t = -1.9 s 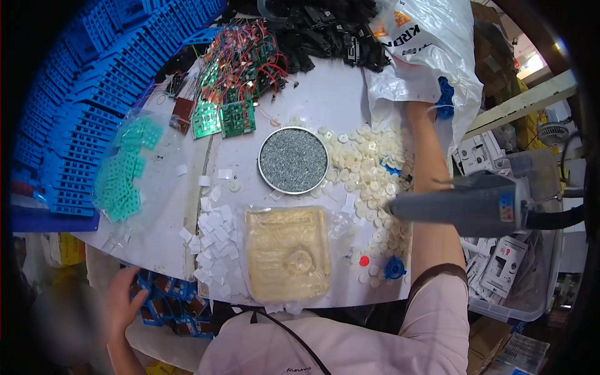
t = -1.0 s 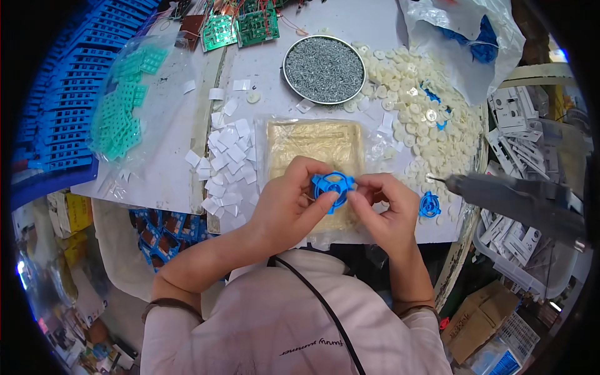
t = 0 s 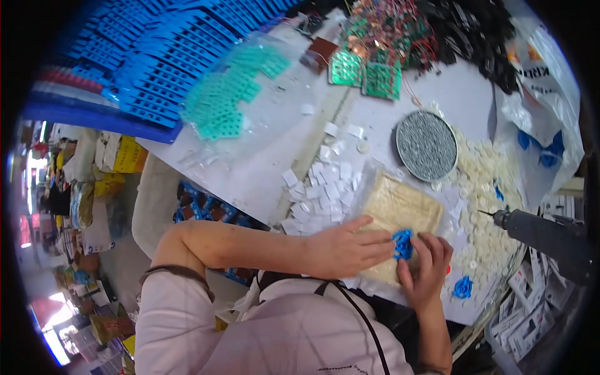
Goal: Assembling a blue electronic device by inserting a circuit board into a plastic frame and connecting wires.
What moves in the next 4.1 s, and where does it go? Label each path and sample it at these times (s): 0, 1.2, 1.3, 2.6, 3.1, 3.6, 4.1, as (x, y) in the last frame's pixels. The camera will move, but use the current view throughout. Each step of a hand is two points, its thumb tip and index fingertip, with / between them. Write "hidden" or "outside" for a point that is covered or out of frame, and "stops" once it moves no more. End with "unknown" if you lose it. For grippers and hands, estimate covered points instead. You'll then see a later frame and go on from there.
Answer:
blue plastic frame with keypad grid: hidden (120, 96) (120, 94) (349, 214) (367, 213) (386, 234) (396, 241)
white printed faceplate: hidden hidden hidden hidden hidden (534, 289) (514, 313)
left hand: (358, 269)/(385, 255) (133, 100)/(125, 85) (134, 98)/(125, 84) (288, 153)/(279, 108) (341, 224)/(344, 201) (366, 238)/(370, 213) (386, 256)/(385, 226)
right hand: (405, 260)/(414, 240) (407, 262)/(416, 240) (407, 262)/(416, 240) (381, 269)/(403, 214) (416, 291)/(433, 258) (513, 292)/(522, 281) (504, 329)/(524, 322)

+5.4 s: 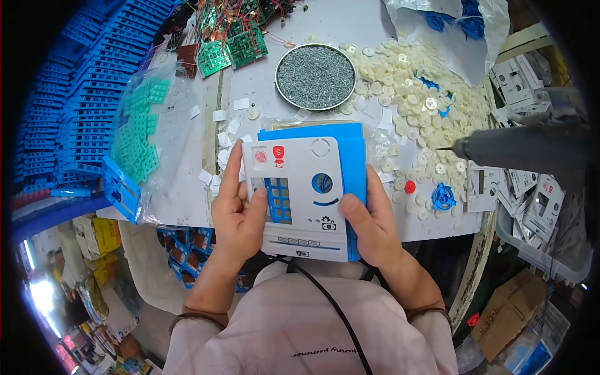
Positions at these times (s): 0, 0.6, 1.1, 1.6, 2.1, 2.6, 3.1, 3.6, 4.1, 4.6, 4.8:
blue plastic frame with keypad grid: (314, 190) (311, 188) (306, 188) (297, 182) (288, 177) (324, 155) (326, 165) (336, 196) (329, 175) (319, 176) (318, 174)
white printed faceplate: (298, 198) (296, 199) (293, 198) (294, 192) (283, 186) (314, 167) (319, 175) (331, 226) (325, 177) (315, 177) (314, 175)
left hand: (260, 190)/(233, 143) (259, 193)/(238, 148) (255, 192)/(235, 150) (250, 180)/(250, 155) (234, 161)/(246, 152) (253, 154)/(265, 170) (261, 179)/(271, 183) (277, 214)/(274, 167) (292, 208)/(285, 161) (281, 208)/(280, 162) (285, 208)/(287, 165)
right hand: (348, 198)/(337, 165) (328, 199)/(327, 167) (320, 207)/(325, 164) (323, 193)/(318, 154) (324, 225)/(315, 186) (343, 221)/(340, 183) (342, 228)/(340, 187) (373, 215)/(383, 192) (367, 216)/(358, 208) (365, 225)/(343, 207) (364, 228)/(340, 204)

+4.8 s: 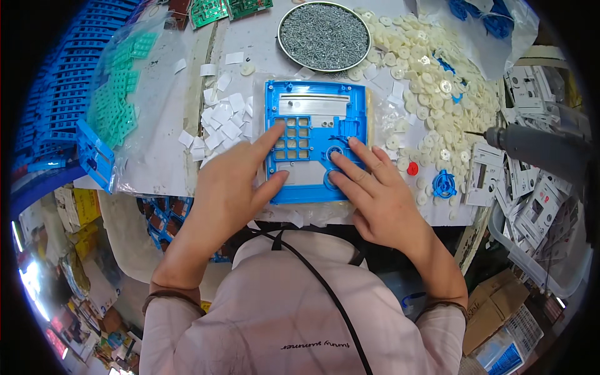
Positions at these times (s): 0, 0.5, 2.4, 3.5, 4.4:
white printed faceplate: (314, 143) (315, 107) stops
small white plastic disc: hidden (410, 98) (333, 160) (335, 155) (335, 155)
gray electric screwdriver: (544, 154) (544, 154) (544, 154) (544, 154) (529, 122)
left hand: (274, 179)/(280, 130) (300, 200)/(314, 172) (314, 179)/(319, 169) (320, 189)/(331, 170) (313, 184)/(332, 164)
right hand: (360, 207)/(337, 179) (414, 111)/(417, 97) (346, 161)/(346, 152) (399, 203)/(413, 183) (548, 118)/(536, 74)

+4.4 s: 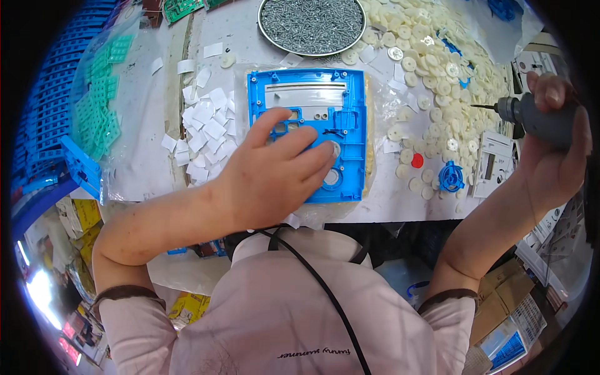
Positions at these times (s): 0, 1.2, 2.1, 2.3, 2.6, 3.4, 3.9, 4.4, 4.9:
gray electric screwdriver: (548, 120) (519, 233) (467, 222) (457, 226) (559, 165) (551, 131) (561, 151) stops
green rubber keypad: hidden hidden hidden hidden hidden (112, 85) (152, 111) (303, 225) (276, 139)
left hand: (308, 181)/(328, 160) (338, 171)/(336, 168) (325, 187)/(323, 168) (328, 179)/(326, 169) (264, 166)/(266, 142) (106, 86)/(104, 88) (139, 101)/(161, 84) (281, 199)/(309, 180) (243, 169)/(245, 156)

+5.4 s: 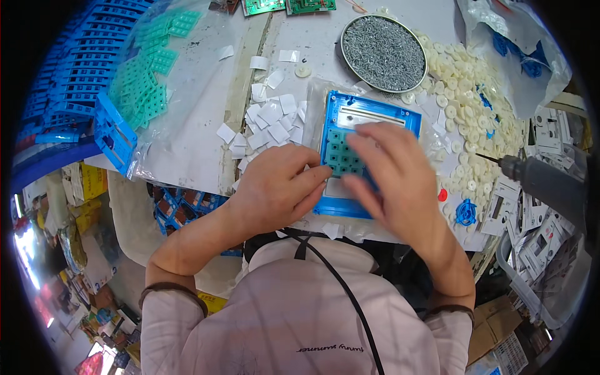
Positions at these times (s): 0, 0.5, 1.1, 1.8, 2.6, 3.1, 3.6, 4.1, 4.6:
green and brown circuit board with wires: (310, 5) (310, 5) outside outside (277, 42) (237, 90) (260, 112) (256, 133) (357, 242)
left hand: (315, 186)/(329, 173) (324, 81)/(331, 72) outside (297, 5)/(270, 1) (226, 65)/(225, 62) (201, 109)/(230, 106) (228, 120)/(272, 102) (222, 152)/(262, 103) (331, 250)/(338, 237)
right hand: (347, 182)/(352, 137) (331, 223)/(335, 152) (345, 221)/(350, 165) (357, 224)/(360, 200) (294, 62)/(293, 59) (336, 143)/(350, 107) (302, 122)/(286, 96) (283, 161)/(263, 164) (406, 282)/(407, 240)

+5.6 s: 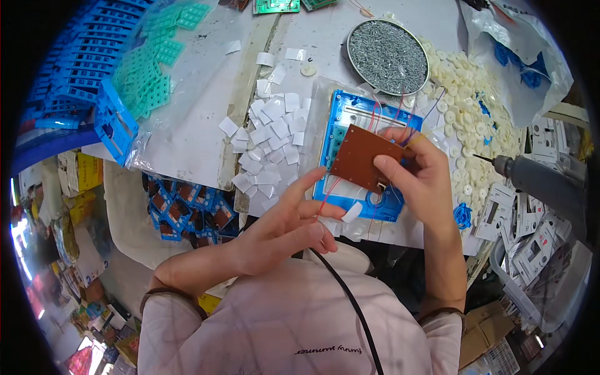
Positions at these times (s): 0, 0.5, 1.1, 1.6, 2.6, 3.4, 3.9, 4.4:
gray electric screwdriver: (548, 187) (548, 187) (548, 187) (548, 187) (548, 187) (511, 267) (511, 240) (503, 221)
green and brown circuit board with wires: (367, 159) (355, 156) (353, 152) (354, 148) (353, 153) stops
left hand: (321, 229)/(323, 174) (316, 250)/(326, 188) (329, 222)/(339, 173) (338, 186)/(343, 157) (388, 36)/(374, 32) (362, 198)/(362, 188) (323, 163)/(312, 153) (328, 202)/(317, 199)
right hand: (376, 160)/(377, 140) (365, 152)/(376, 138) (368, 179)/(383, 134) (335, 205)/(355, 154) unknown

